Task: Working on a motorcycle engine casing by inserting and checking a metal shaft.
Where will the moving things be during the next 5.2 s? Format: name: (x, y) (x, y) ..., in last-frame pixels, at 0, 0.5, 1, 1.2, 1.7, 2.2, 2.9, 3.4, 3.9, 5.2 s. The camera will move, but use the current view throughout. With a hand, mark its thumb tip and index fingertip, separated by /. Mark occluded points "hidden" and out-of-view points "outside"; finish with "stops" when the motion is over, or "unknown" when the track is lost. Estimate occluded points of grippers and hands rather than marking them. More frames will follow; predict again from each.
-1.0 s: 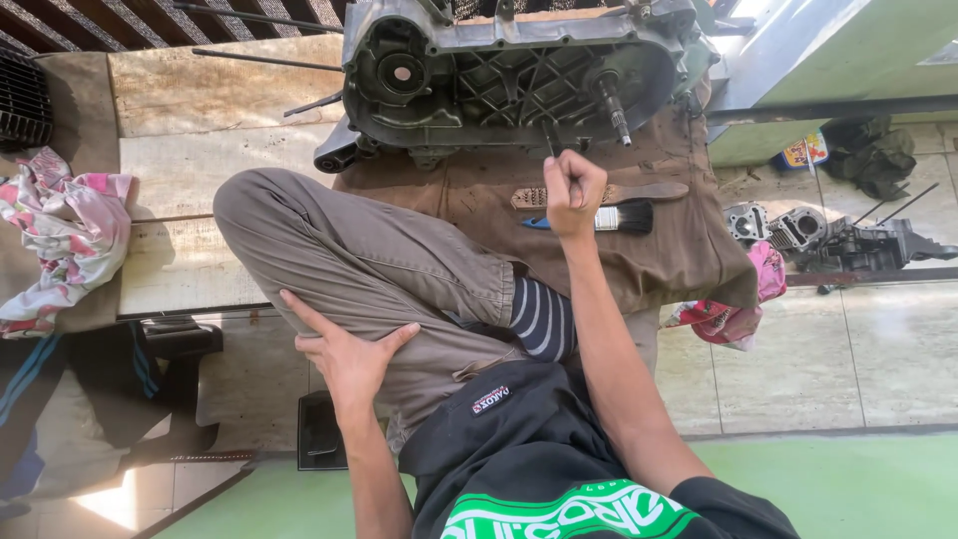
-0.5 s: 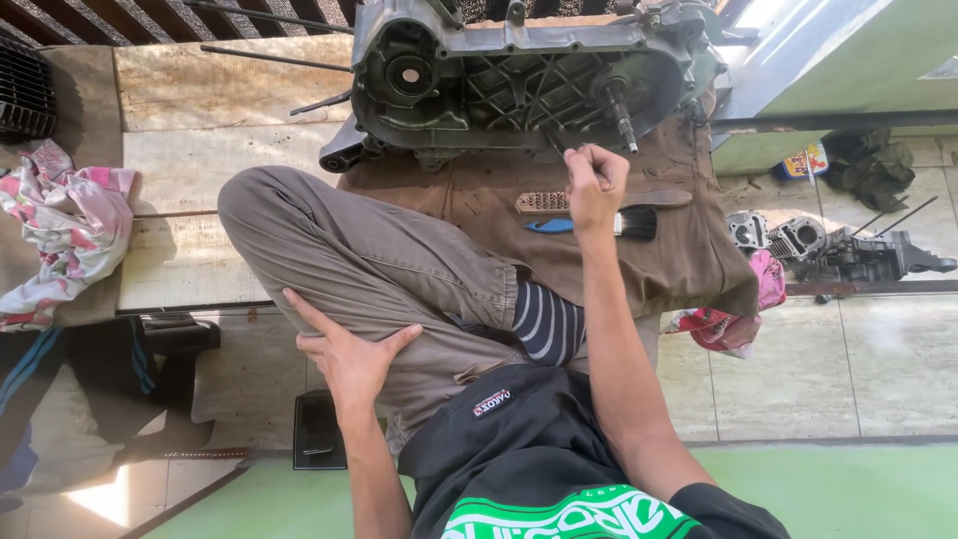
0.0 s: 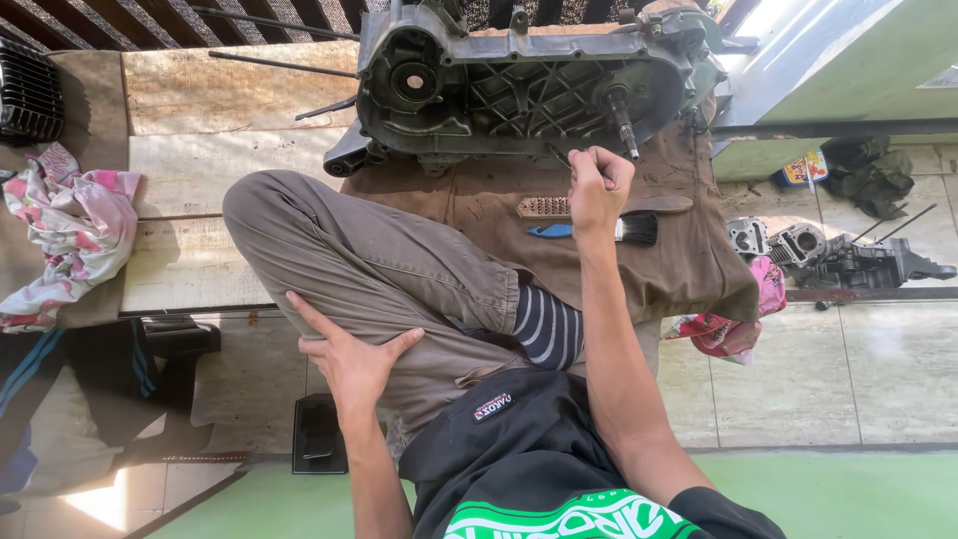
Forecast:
right hand: (573, 155)/(584, 186) (583, 160)/(589, 195) (558, 168)/(570, 207) (572, 159)/(574, 195) (547, 171)/(556, 210) (565, 159)/(577, 194) (552, 159)/(564, 194) (583, 156)/(597, 185) (561, 177)/(570, 204) (572, 177)/(577, 204)

